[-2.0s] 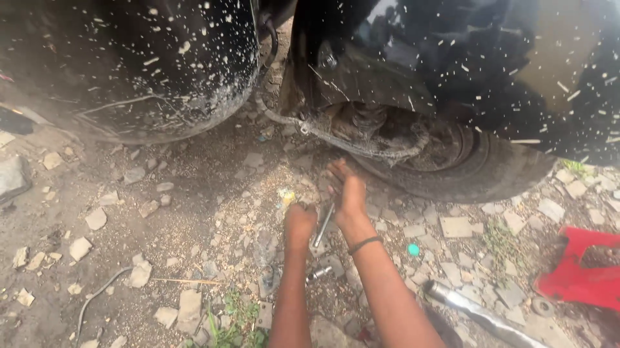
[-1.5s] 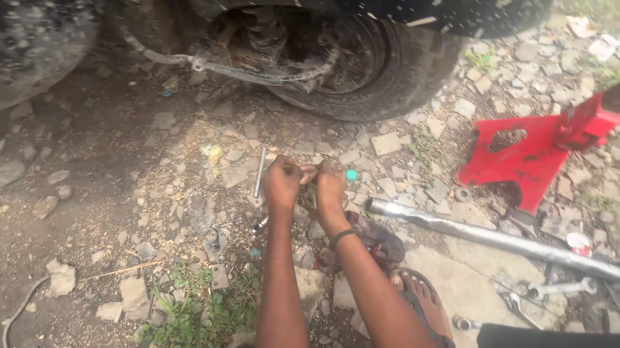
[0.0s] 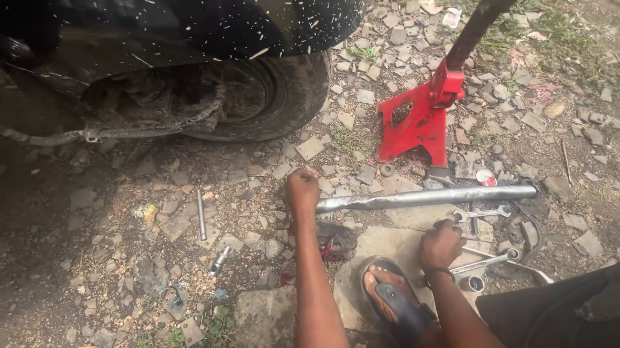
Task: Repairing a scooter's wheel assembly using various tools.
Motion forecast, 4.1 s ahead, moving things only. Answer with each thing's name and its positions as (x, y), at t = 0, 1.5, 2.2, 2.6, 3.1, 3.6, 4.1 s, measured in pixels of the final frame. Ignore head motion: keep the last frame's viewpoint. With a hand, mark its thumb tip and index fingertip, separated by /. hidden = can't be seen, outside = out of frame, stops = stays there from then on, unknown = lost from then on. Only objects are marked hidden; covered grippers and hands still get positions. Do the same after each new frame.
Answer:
large double-ended ring spanner: (504, 261) (167, 239) (164, 227) (181, 241) (172, 247) (167, 224) (152, 189)
left hand: (312, 178)/(311, 175) (143, 232)/(145, 227) (147, 213)/(148, 205) (154, 232)/(161, 236) (158, 243)/(158, 242) (142, 209)/(141, 202) (136, 185)/(144, 184)
right hand: (432, 233)/(439, 227) (249, 189)/(247, 191) (259, 195)/(255, 198) (263, 198)/(257, 198) (258, 200)/(252, 201) (259, 210)/(251, 209) (240, 199)/(232, 199)

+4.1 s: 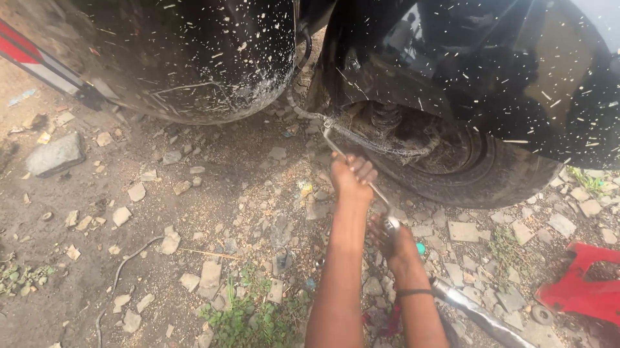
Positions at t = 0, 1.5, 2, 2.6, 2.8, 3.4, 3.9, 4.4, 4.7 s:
large double-ended ring spanner: (358, 174) (335, 215) (328, 215) (356, 166) (327, 200) (301, 237) stops
muddy brake cable: (349, 134) (349, 134) (349, 134) (349, 134) (349, 134) (342, 136) (359, 163) (347, 146) (347, 146)
left hand: (342, 164)/(349, 167) (315, 192)/(330, 198) (309, 201)/(318, 204) (333, 139)/(346, 155) (303, 181)/(315, 185) (316, 168)/(299, 143) (331, 159)/(326, 138) (297, 181)/(271, 175) (331, 208)/(306, 206)
right hand: (388, 221)/(380, 216) (385, 235)/(376, 231) (384, 240)/(377, 233) (386, 236)/(380, 233) (397, 230)/(390, 225) (359, 136)/(356, 132) (377, 162)/(371, 157) (373, 206)/(362, 207) (365, 166)/(344, 176)

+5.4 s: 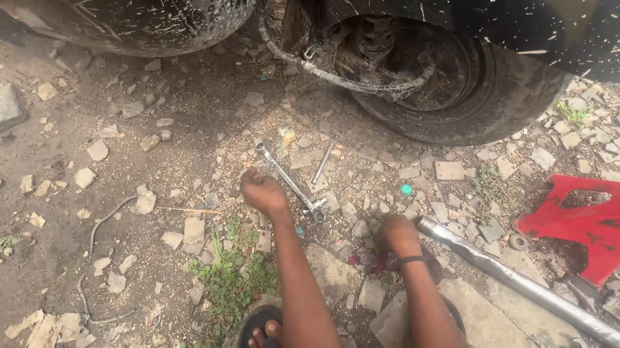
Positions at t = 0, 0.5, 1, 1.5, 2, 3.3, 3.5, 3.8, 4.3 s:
dirty red rag: (392, 256) (353, 186) (358, 177) (414, 201) (391, 227) (372, 217) (369, 206) (364, 201) (373, 209)
sliding T-handle drive head: (308, 210) (308, 210) (308, 210) (308, 210) hidden hidden (353, 192) (282, 186) (339, 195)
small chrome socket adapter: (321, 202) (321, 202) (321, 202) (321, 202) hidden hidden hidden (351, 189) hidden
left hand: (265, 178)/(257, 172) (344, 171)/(345, 167) (353, 162)/(378, 161) (423, 232)/(419, 205) (293, 193)/(283, 194) (364, 198)/(365, 214) (354, 197)/(357, 205) (292, 185)/(285, 187) (343, 201)/(340, 192)
right hand: (376, 227)/(386, 228) (347, 163)/(344, 151) (358, 162)/(356, 165) (394, 157)/(394, 149) (322, 204)/(313, 205) (352, 168)/(358, 185) (362, 154)/(366, 167) (350, 170)/(354, 180) (369, 183)/(376, 185)

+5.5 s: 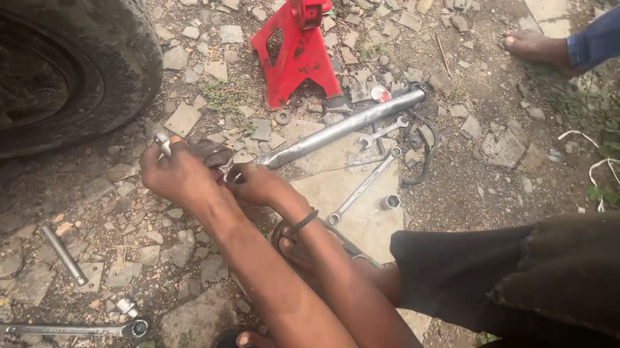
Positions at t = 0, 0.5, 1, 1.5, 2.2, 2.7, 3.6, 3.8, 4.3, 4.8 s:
short steel rod: (64, 255) (64, 255) (64, 255) (64, 255) (64, 255) (64, 255) (55, 259) (65, 267) (78, 291) (84, 271)
large chrome socket: (390, 202) (402, 203) (220, 139) (47, 208) outside (15, 277) outside outside outside outside
sliding T-handle drive head: (164, 145) (273, 111) (208, 144) hidden hidden (56, 270) outside outside outside outside
left hand: (177, 141)/(170, 139) (251, 112)/(238, 106) (199, 145)/(203, 140) (44, 211)/(42, 212) (4, 269)/outside (59, 270)/(53, 249) outside outside outside outside
right hand: (226, 182)/(233, 174) (382, 182)/(401, 173) (237, 111)/(230, 124) (61, 160)/(89, 189) outside/(6, 243) (45, 226)/(54, 239) (29, 319)/(52, 293) (41, 315)/(60, 298) (51, 330)/(62, 336) (72, 297)/(82, 305)

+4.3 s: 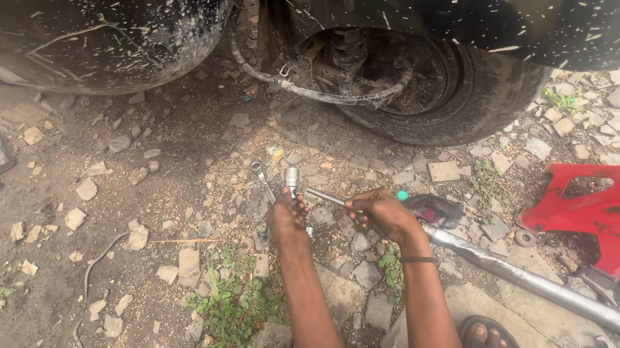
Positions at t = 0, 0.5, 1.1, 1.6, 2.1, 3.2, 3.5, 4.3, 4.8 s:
short steel rod: (331, 198) (345, 194) (346, 198) (360, 184) (371, 184) (381, 168) (355, 118) (368, 108) (370, 109)
large chrome socket: (292, 177) (318, 170) (337, 170) (385, 168) (396, 166) (374, 126) (368, 116) (386, 102) (386, 101)
sliding T-handle drive head: (293, 192) (312, 186) (327, 182) (370, 179) (383, 177) (363, 133) (358, 123) (377, 111) (377, 109)
left hand: (289, 193)/(292, 190) (308, 181)/(311, 180) (324, 184)/(324, 177) (373, 186)/(366, 168) (388, 183)/(380, 167) (391, 171)/(384, 158) (362, 124)/(355, 116) (378, 112)/(374, 113) (378, 116)/(373, 107)
right hand: (348, 204)/(345, 211) (371, 201)/(366, 209) (373, 206)/(372, 219) (368, 188)/(359, 188) (414, 159)/(388, 158) (402, 157)/(396, 146) (426, 129)/(415, 126) (403, 158)/(394, 161) (394, 169)/(391, 165)

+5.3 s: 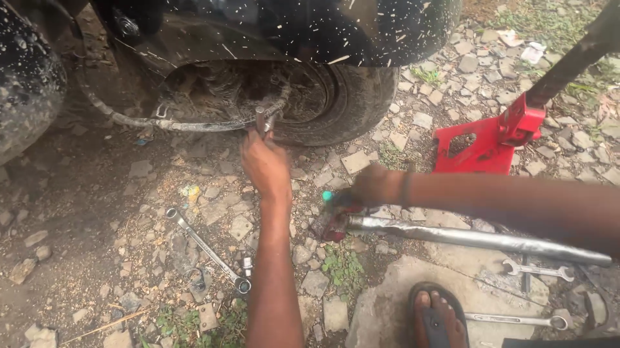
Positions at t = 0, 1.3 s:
long steel pipe: (477, 240) (523, 182)
left hand: (267, 139)/(260, 131) (261, 137)/(249, 124)
right hand: (364, 204)/(377, 195) (560, 12)/(591, 7)

